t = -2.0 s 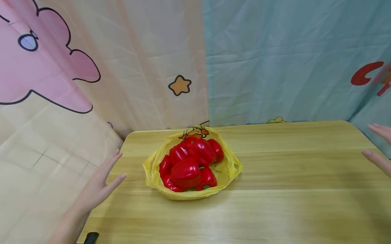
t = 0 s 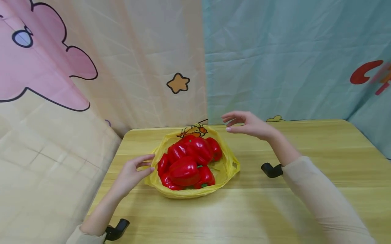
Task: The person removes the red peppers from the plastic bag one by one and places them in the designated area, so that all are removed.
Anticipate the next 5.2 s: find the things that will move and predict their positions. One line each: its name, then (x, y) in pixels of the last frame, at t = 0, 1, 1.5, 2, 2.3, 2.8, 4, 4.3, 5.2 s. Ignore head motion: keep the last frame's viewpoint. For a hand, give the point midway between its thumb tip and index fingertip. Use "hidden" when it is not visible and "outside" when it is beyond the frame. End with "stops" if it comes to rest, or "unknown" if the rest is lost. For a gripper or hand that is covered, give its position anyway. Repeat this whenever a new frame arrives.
red bell pepper: (200, 150) (200, 150) (200, 150) (199, 151) (199, 151) (199, 149) (222, 129) (236, 130) (256, 144)
right hand: (224, 125) (196, 141) (196, 142) (195, 145) (194, 146) (193, 144) (220, 122) (235, 123) (257, 135)

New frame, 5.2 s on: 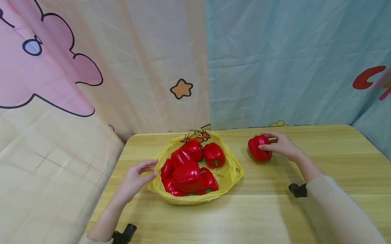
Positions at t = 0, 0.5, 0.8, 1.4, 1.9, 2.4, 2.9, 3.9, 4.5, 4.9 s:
red bell pepper: (260, 148) (255, 141) (251, 139) (248, 138) stops
right hand: (260, 140) (257, 133) (254, 131) (253, 129) (256, 124) (243, 131) (214, 158) (191, 174) (191, 176) (194, 171)

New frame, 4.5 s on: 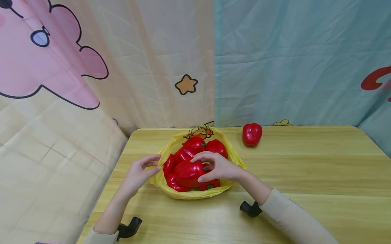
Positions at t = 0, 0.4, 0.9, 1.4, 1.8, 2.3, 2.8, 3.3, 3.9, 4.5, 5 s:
red bell pepper: (190, 174) (193, 169) (203, 160) (215, 149) (223, 145) (236, 140) (247, 139) (256, 139) (266, 139) (276, 144) (280, 150)
right hand: (193, 171) (197, 167) (208, 157) (221, 148) (230, 143) (242, 139) (254, 138) (263, 138) (273, 137) (283, 143) (286, 147)

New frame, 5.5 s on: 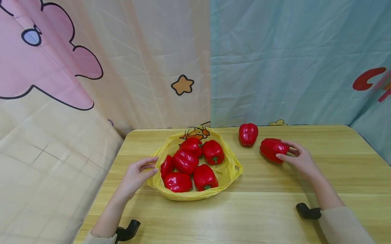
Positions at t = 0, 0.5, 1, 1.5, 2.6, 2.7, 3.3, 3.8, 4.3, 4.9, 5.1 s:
red bell pepper: (274, 150) (276, 144) (274, 141) (271, 136) (268, 132) stops
right hand: (280, 147) (280, 140) (278, 137) (273, 132) (270, 129) (271, 129) (270, 123) (247, 131) (217, 148) (204, 169) (202, 173)

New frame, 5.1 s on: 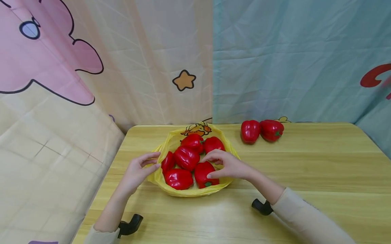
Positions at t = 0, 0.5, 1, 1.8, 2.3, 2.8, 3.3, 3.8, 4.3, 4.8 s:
red bell pepper: (206, 175) (206, 175) (206, 175) (206, 176) (205, 175) (207, 175) (208, 173) (210, 169) (213, 164) (217, 157)
right hand: (203, 170) (201, 174) (201, 176) (201, 179) (201, 179) (202, 179) (204, 176) (207, 172) (210, 167) (215, 161)

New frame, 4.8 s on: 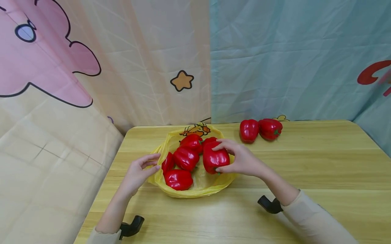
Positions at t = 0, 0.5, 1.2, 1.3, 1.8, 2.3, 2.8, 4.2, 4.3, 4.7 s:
red bell pepper: (216, 157) (228, 150) (251, 146) (255, 146) (274, 148) (286, 152) (293, 153) (296, 140) (296, 139) (297, 136)
right hand: (214, 161) (227, 154) (251, 150) (254, 150) (274, 151) (286, 153) (294, 153) (296, 136) (296, 135) (296, 132)

